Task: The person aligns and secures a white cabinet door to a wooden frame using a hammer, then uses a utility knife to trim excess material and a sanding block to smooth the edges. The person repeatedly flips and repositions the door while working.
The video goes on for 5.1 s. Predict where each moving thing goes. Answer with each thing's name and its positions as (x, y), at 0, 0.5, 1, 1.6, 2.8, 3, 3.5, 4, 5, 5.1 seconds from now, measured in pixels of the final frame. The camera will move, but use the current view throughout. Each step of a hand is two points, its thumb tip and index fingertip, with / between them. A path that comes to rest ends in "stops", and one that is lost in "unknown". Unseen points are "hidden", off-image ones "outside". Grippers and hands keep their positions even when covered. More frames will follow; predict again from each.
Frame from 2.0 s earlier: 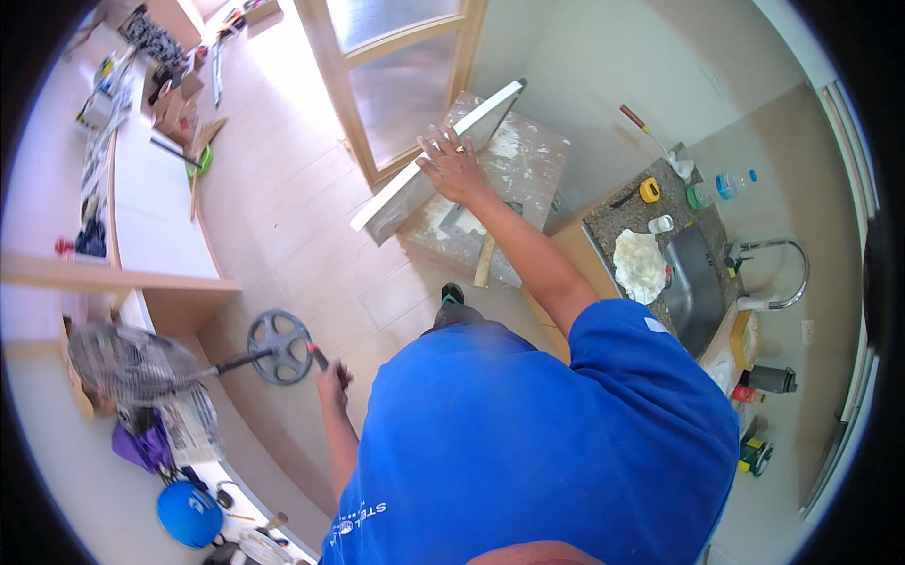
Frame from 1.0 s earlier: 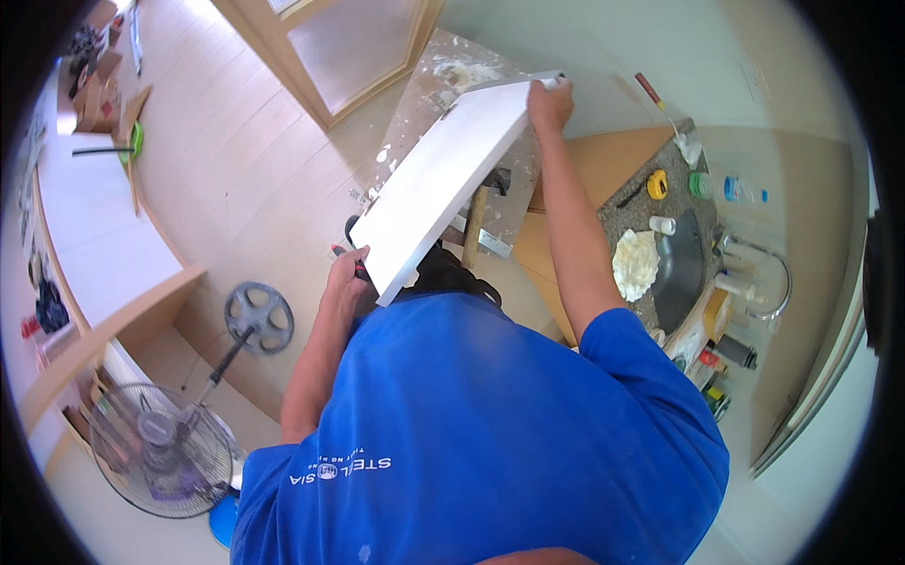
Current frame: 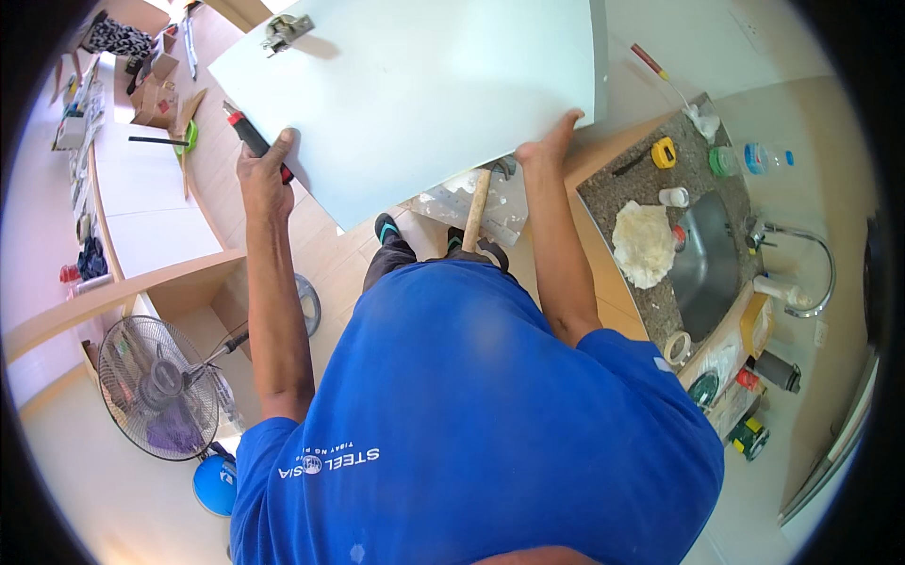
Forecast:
white cabinet door: (424, 88) (431, 48) (444, 99) (463, 138) (451, 109) (437, 109) (409, 131) (411, 125) stops
red and black utility knife: (253, 138) (270, 78) (314, 149) (327, 158) (349, 162) (340, 202) (381, 206) (393, 202) (397, 225) (393, 221)
left hand: (286, 126)/(275, 117) (318, 82)/(299, 67) (349, 148)/(337, 133) (354, 164)/(348, 156) (370, 172)/(364, 162) (364, 205)/(358, 206) (382, 206)/(395, 206) (390, 201)/(400, 201) (393, 215)/(408, 223) (395, 212)/(407, 220)

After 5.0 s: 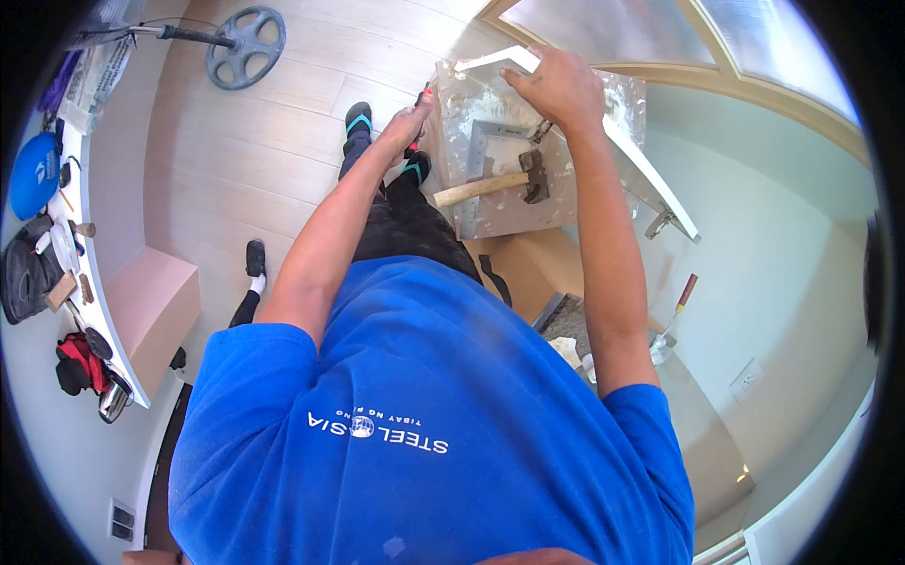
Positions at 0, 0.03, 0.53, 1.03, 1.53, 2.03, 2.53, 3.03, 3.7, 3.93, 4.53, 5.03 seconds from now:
red and black utility knife: (420, 110) (422, 103) (451, 78) (450, 77) (451, 73) (451, 72) (451, 72) (447, 81) (451, 72) (452, 71) (444, 72) (452, 71)
left hand: (430, 101)/(428, 119) (435, 102)/(430, 116) (458, 91)/(445, 89) (454, 88)/(442, 89) (454, 84)/(442, 86) (453, 82)/(440, 82) (448, 83)/(440, 81) (445, 91)/(435, 86) (447, 84)/(439, 79) stops

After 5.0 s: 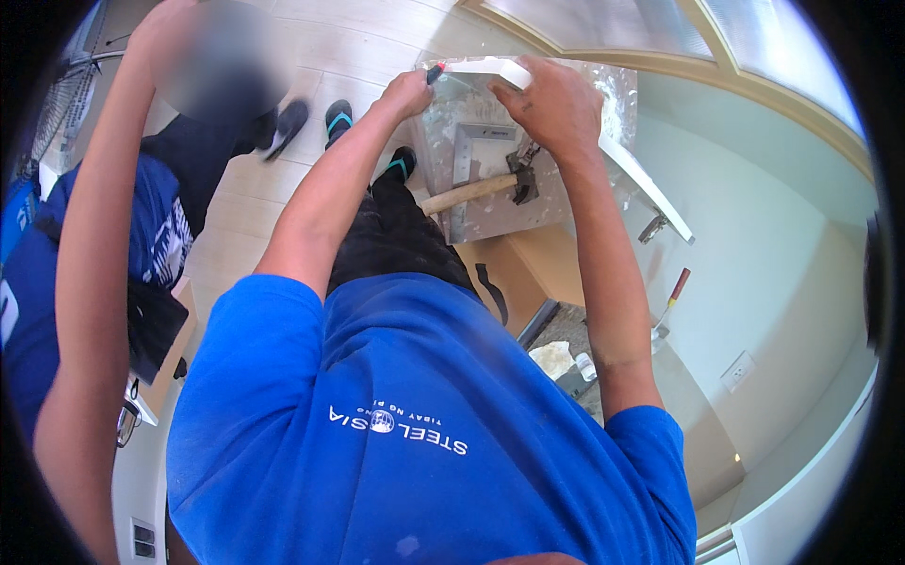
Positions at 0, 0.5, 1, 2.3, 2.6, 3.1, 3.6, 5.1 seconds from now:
white cabinet door: (568, 119) (571, 120) (566, 118) (723, 233) (681, 164) (642, 149) (592, 103) (554, 116)
red and black utility knife: (433, 75) (419, 76) (412, 111) (485, 147) stops
left hand: (426, 87)/(422, 86) (413, 97)/(408, 98) (413, 131)/(402, 122) outside (712, 16)/outside (616, 38)/outside (585, 8)/outside (304, 205)/(308, 189)
right hand: (493, 87)/(518, 69) (492, 84)/(516, 67) (518, 107)/(532, 83) (791, 299)/(809, 283) (735, 233)/(748, 216) (704, 212)/(717, 183) (697, 172)/(707, 151) (617, 24)/outside

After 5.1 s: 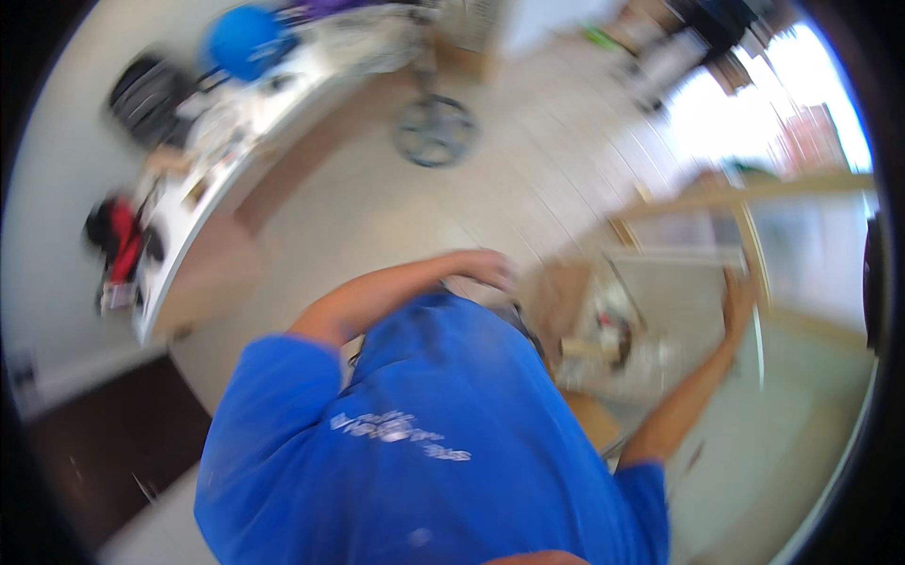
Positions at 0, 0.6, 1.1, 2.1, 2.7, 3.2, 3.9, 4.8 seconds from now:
white cabinet door: (686, 304) (682, 302) (694, 303) (683, 298) (688, 320) (694, 323) (706, 320) (696, 323)
wooden sanding block with black sandpaper: (167, 161) (167, 161) (167, 161) (119, 157) (604, 202) (685, 233) (727, 250) (698, 262)
left hand: (506, 292)/(504, 284) (293, 318)/(293, 319) (186, 182)/(170, 196) (129, 145)/(135, 158) (583, 200)/(571, 219) (661, 229)/(650, 235) (715, 258)/(697, 259) (677, 261)/(664, 262)
right hand: (726, 266)/(742, 248) (733, 266)/(751, 256) (745, 263)/(761, 270) (748, 300)/(736, 302) (726, 337)/(724, 332) (716, 343)/(721, 335) (727, 343)/(743, 343) (722, 350)/(741, 358)

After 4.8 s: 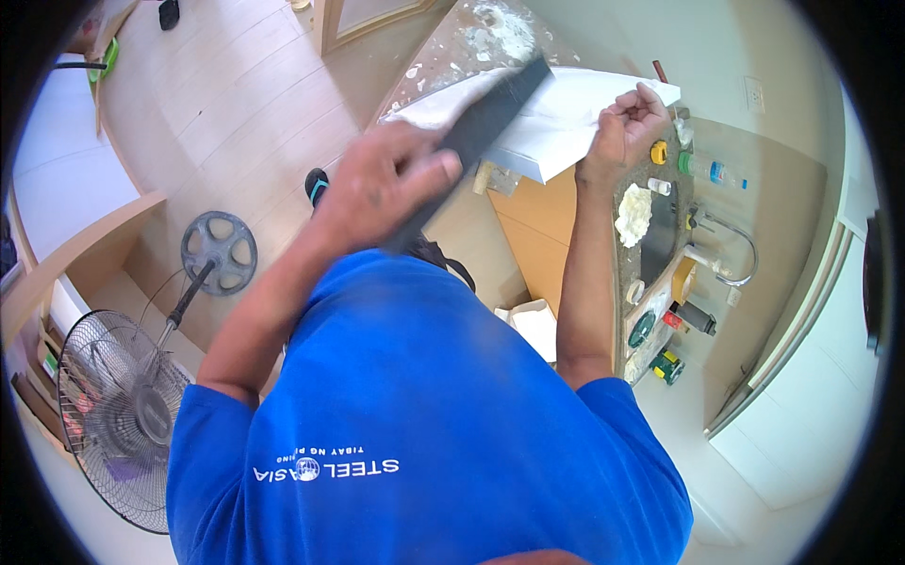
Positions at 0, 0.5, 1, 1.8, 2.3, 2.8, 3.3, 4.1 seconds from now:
white cabinet door: (544, 120) (513, 98) (528, 95) (524, 94) (498, 93) (489, 84) (503, 90) (483, 86)
wooden sanding block with black sandpaper: (474, 141) (350, 77) (439, 87) (460, 120) (403, 133) (415, 123) (424, 100) (328, 110)
left hand: (453, 159)/(439, 142) (356, 89)/(359, 88) (434, 110)/(423, 95) (448, 151)/(439, 126) (394, 156)/(390, 139) (408, 158)/(406, 143) (425, 126)/(417, 121) (334, 121)/(340, 120)
right hand: (606, 112)/(633, 83) (551, 128)/(564, 111) (525, 140)/(538, 146) (524, 133)/(539, 138) (536, 134)/(549, 142) stops

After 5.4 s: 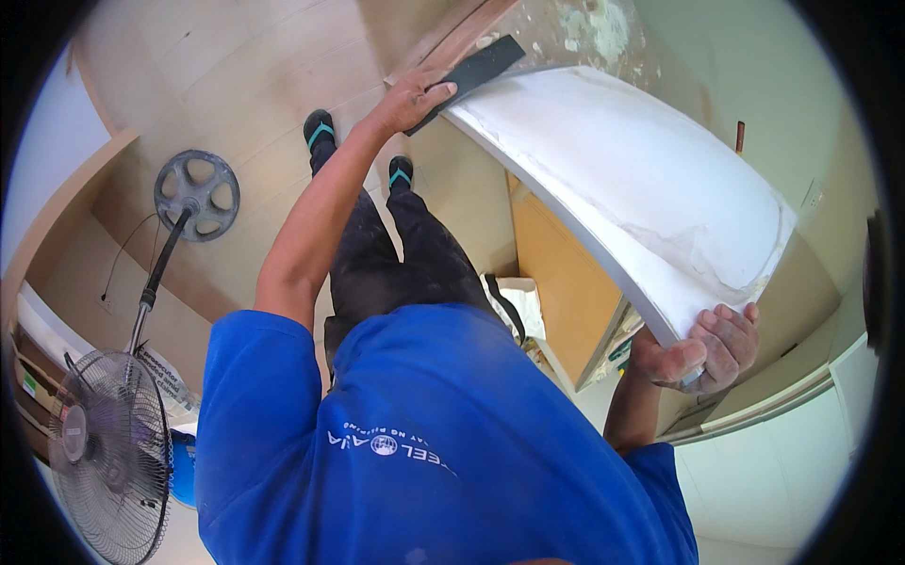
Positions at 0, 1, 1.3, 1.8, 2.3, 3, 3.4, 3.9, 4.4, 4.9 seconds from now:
white cabinet door: (629, 184) (630, 201) (632, 203) (643, 189) (653, 207) (666, 220) (652, 216) (652, 213) (656, 226) (681, 315)
wooden sanding block with black sandpaper: (464, 81) (472, 103) (457, 90) (490, 147) (532, 169) (460, 76) (536, 144) (608, 227) (462, 90) (574, 117)
left hand: (446, 94)/(445, 76) (464, 132)/(452, 109) (452, 126)/(443, 100) (461, 187)/(452, 147) (493, 219)/(481, 164) (469, 92)/(447, 74) (513, 194)/(509, 141) (562, 284)/(571, 218) (460, 114)/(447, 99) (581, 165)/(557, 115)
right hand: (693, 344)/(696, 341) (683, 352)/(690, 346) (681, 351)/(687, 345) (680, 342)/(688, 337) (685, 324)/(690, 324) (672, 311)/(680, 314) (670, 327)/(677, 325) (678, 319)/(705, 302) (672, 323)/(711, 291) (640, 329)/(759, 312)

